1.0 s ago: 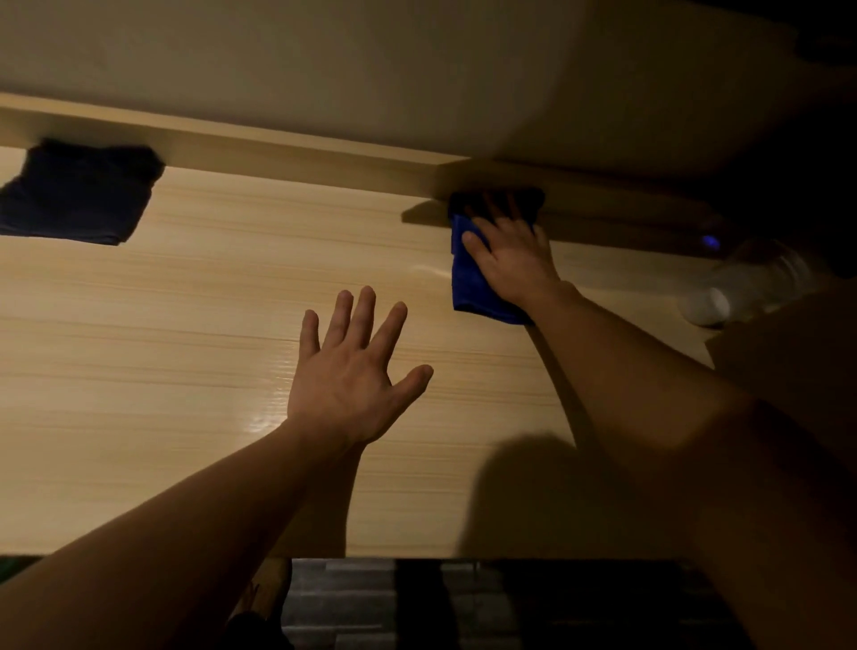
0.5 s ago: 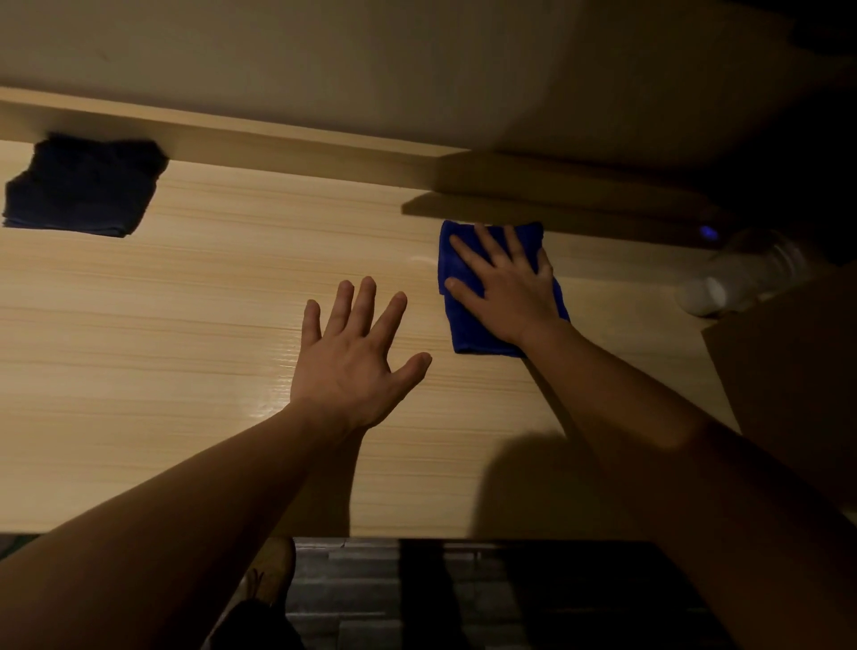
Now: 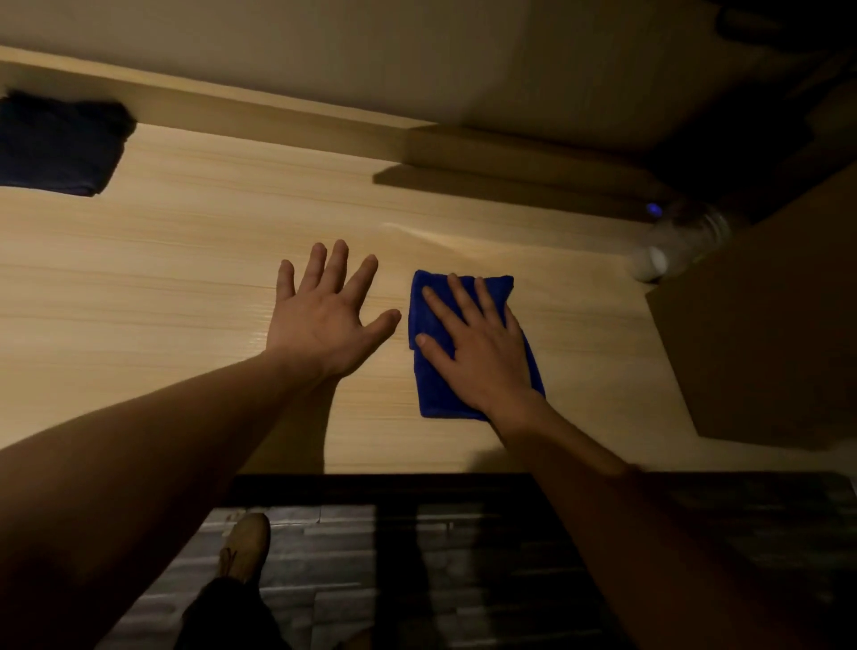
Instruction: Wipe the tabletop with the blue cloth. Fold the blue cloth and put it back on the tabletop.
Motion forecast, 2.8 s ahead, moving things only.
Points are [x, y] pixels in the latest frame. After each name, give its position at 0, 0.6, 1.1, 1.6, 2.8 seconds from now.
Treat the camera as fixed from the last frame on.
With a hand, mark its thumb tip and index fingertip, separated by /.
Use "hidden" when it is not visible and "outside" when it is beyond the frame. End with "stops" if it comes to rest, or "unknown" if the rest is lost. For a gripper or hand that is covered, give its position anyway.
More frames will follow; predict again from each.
bright blue cloth: [469, 344] [459, 437] [112, 375] outside outside
left hand: [398, 304]/[372, 249] [373, 326]/[351, 293] [85, 350]/[164, 340] outside outside
right hand: [423, 331]/[434, 283] [426, 432]/[434, 397] outside/[85, 266] outside outside

